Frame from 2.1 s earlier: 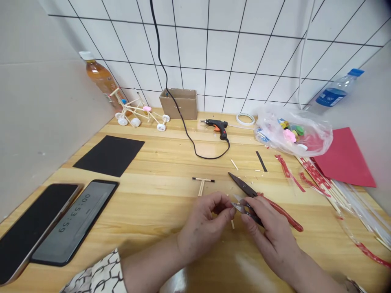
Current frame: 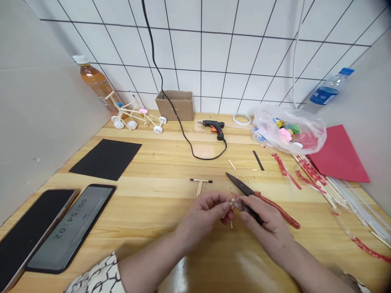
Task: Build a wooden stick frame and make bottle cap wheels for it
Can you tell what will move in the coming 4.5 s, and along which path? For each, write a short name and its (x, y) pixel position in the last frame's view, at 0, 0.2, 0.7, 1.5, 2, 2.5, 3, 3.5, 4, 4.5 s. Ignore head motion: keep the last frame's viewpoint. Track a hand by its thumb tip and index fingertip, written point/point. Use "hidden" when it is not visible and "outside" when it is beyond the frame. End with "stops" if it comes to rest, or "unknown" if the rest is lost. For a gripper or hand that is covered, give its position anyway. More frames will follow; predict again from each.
metal thread snips: (247, 209) (247, 210) (246, 210) (262, 189) (265, 186) (278, 198) stops
short wooden stick: (232, 203) (232, 203) (232, 204) (227, 197) (224, 199) (224, 200) (226, 203) (220, 214) (221, 213) (228, 211)
short wooden stick: (232, 164) (232, 164) (232, 164) (232, 164) (232, 164) (232, 164) (232, 164) (231, 161) (229, 205) (230, 207)
left hand: (236, 203)/(236, 211) (239, 205)/(236, 212) (238, 206)/(235, 212) (232, 199)/(226, 203) (220, 201)/(221, 205) (216, 202)/(216, 204) (222, 207)/(224, 209) (230, 204)/(226, 207) (232, 202)/(224, 201) (234, 204)/(225, 202)
right hand: (241, 214)/(232, 214) (241, 216)/(237, 220) (241, 214)/(239, 219) (266, 188)/(262, 187) (270, 186)/(269, 188) (253, 202)/(257, 201) (252, 198)/(255, 190) (227, 159)/(230, 154) (227, 204)/(234, 205) (227, 205)/(231, 207)

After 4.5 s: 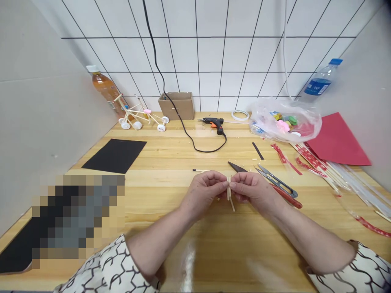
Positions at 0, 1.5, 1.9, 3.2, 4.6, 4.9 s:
long wooden chopstick: hidden hidden hidden (324, 147) (281, 176) (283, 176)
long wooden chopstick: hidden hidden hidden (325, 147) (283, 177) (284, 178)
red and clear chopstick wrapper: hidden hidden hidden (323, 145) (289, 170) (288, 172)
left hand: (233, 183)/(226, 184) (222, 188)/(224, 192) (221, 175)/(221, 178) (214, 167)/(215, 167) (246, 213)/(244, 220) (253, 212)/(251, 225)
right hand: (227, 185)/(232, 189) (317, 185)/(317, 186) (320, 181)/(319, 178) (323, 159)/(329, 157) (269, 183)/(263, 186) (275, 178)/(273, 182)

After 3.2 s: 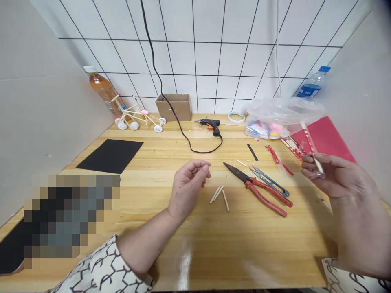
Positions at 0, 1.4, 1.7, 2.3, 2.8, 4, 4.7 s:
long wooden chopstick: (312, 148) (272, 175) (274, 175) (264, 184) (264, 177) (264, 178) (245, 158)
long wooden chopstick: (313, 148) (273, 176) (275, 177) (266, 185) (265, 178) (265, 181) (247, 160)
red and clear chopstick wrapper: (312, 146) (278, 168) (278, 171) (266, 182) (276, 166) (325, 141) (297, 165)
left hand: (209, 167)/(210, 167) (239, 210)/(237, 218) (245, 210)/(243, 222) (244, 207)/(246, 220) (236, 193)/(235, 212) (236, 203)/(231, 212) (231, 187)/(228, 196)
right hand: (311, 159)/(317, 158) (260, 181)/(256, 185) (266, 177)/(265, 181) (246, 197)/(245, 204) (262, 173)/(260, 178) (297, 154)/(303, 163) (290, 167)/(305, 170)

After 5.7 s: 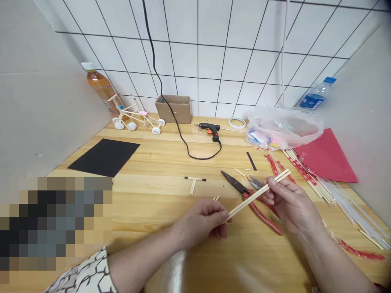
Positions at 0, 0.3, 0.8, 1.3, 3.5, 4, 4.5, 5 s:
long wooden chopstick: (257, 194) (257, 190) (258, 191) (257, 191) (232, 173) (240, 172) (257, 191) (256, 190)
long wooden chopstick: (259, 196) (259, 193) (260, 195) (259, 196) (315, 178) (312, 183) (309, 188) hidden
left hand: (235, 214)/(229, 226) (230, 203)/(226, 216) (234, 213)/(228, 221) (234, 214)/(226, 222) (223, 196)/(221, 204) (228, 203)/(223, 209) (231, 219)/(226, 224) (233, 224)/(229, 227)
right hand: (269, 181)/(266, 184) (271, 178)/(269, 182) (268, 181)/(265, 183) (267, 180)/(264, 183) (316, 168)/(310, 159) unknown

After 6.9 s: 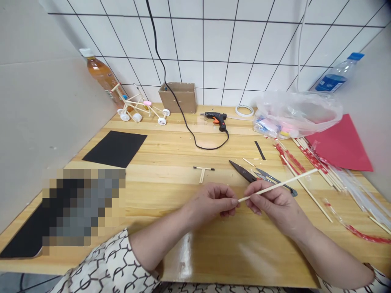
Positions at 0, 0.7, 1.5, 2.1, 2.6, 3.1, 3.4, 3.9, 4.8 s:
short wooden stick: (231, 204) (231, 204) (232, 201) (232, 199) (236, 201) (242, 194) (242, 194) (243, 197) (222, 170)
long wooden chopstick: (277, 186) (258, 179) (262, 178) (264, 179) (264, 179) (267, 178) (267, 179) (264, 179) (253, 199)
left hand: (245, 203)/(237, 208) (232, 198)/(233, 202) (232, 206)/(229, 213) (229, 203)/(226, 208) (227, 204)/(226, 208) (243, 202)/(239, 200) (244, 201)/(237, 204) (245, 203)/(236, 205) (222, 176)/(220, 178)
right hand: (250, 196)/(245, 195) (245, 184)/(246, 190) (248, 184)/(249, 189) (249, 184)/(249, 191) (249, 183)/(249, 189) (253, 181)/(252, 187) (251, 183)/(251, 186) (250, 185)/(250, 187) (241, 199)/(260, 212)

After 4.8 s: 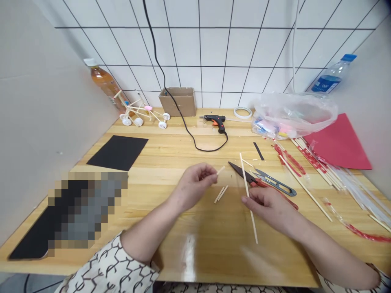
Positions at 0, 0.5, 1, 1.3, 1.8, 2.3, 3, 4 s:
short wooden stick: (220, 171) (201, 187) stops
long wooden chopstick: (249, 198) (242, 200) (226, 197) stops
T-shaped stick frame with black tips: (203, 173) (203, 173) (202, 172) (203, 174) (203, 159) (199, 159) (203, 153) (203, 156)
left hand: (220, 177)/(218, 179) (195, 185)/(198, 190) (192, 174)/(195, 174) (194, 169)/(198, 170) (194, 157)/(194, 156) (192, 155)/(192, 156) (195, 159)/(199, 162) (201, 166)/(199, 168)
right hand: (240, 199)/(258, 211) (242, 198)/(251, 206) (215, 171)/(214, 171) (214, 169)/(213, 173) (213, 157)/(214, 157) (209, 159)/(211, 158) (209, 158)/(211, 160) (209, 160)/(212, 165)

